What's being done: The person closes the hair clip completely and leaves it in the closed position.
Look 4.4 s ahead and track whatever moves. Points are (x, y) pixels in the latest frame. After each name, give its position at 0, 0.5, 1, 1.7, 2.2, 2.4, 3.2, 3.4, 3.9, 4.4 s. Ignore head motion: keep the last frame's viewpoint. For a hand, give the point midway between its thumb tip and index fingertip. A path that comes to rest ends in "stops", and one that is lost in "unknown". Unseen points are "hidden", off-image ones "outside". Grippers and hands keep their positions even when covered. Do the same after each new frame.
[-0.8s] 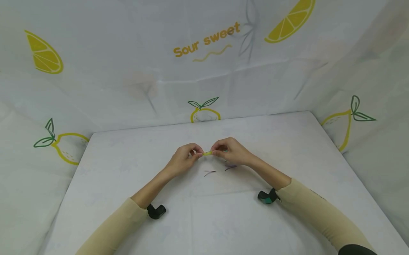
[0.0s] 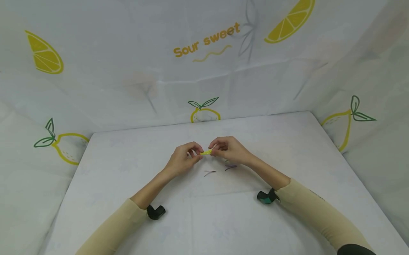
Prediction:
yellow hair clip: (206, 153) (207, 153) (206, 153) (207, 155) (207, 158) (207, 159) stops
right hand: (216, 153) (215, 153) (216, 153) (216, 156) (215, 159) (215, 160) stops

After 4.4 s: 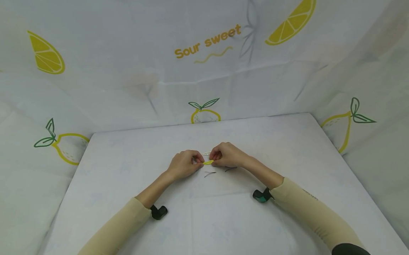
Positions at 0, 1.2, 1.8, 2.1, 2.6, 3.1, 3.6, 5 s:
left hand: (207, 165) (214, 164) (220, 163) (223, 163) (227, 162) (230, 160) stops
right hand: (217, 164) (219, 161) (224, 159) (227, 159) (232, 159) (237, 158) (240, 161) (241, 161)

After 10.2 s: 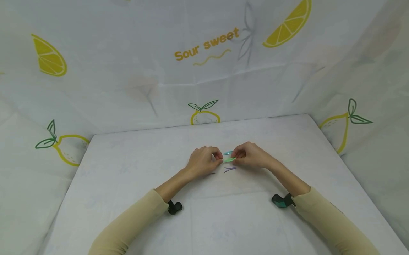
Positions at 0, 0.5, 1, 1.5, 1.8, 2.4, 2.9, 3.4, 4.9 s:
left hand: (226, 161) (225, 161) (226, 162) (223, 162) (217, 163) (208, 169) (210, 175) stops
right hand: (239, 162) (238, 163) (238, 164) (238, 164) (236, 162) (226, 165) (220, 173) stops

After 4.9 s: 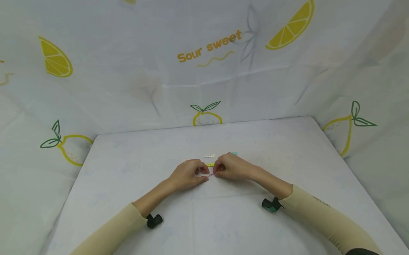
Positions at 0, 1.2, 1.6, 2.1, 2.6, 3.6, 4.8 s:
pink hair clip: (212, 175) (209, 165) (208, 164) (208, 164) (208, 164) (207, 164) (206, 170)
left hand: (213, 177) (209, 167) (208, 166) (208, 166) (208, 165) (207, 167) (205, 174)
right hand: (220, 176) (217, 165) (217, 164) (217, 166) (218, 165) (216, 164) (216, 172)

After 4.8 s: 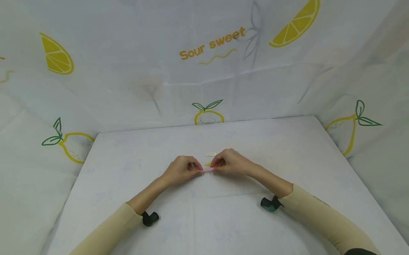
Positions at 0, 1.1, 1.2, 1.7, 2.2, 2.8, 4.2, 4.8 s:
left hand: (207, 173) (208, 174) (208, 174) (207, 174) (208, 174) (220, 173) (235, 171) (235, 173)
right hand: (218, 171) (218, 173) (218, 173) (219, 173) (220, 172) (227, 168) (241, 170) (242, 171)

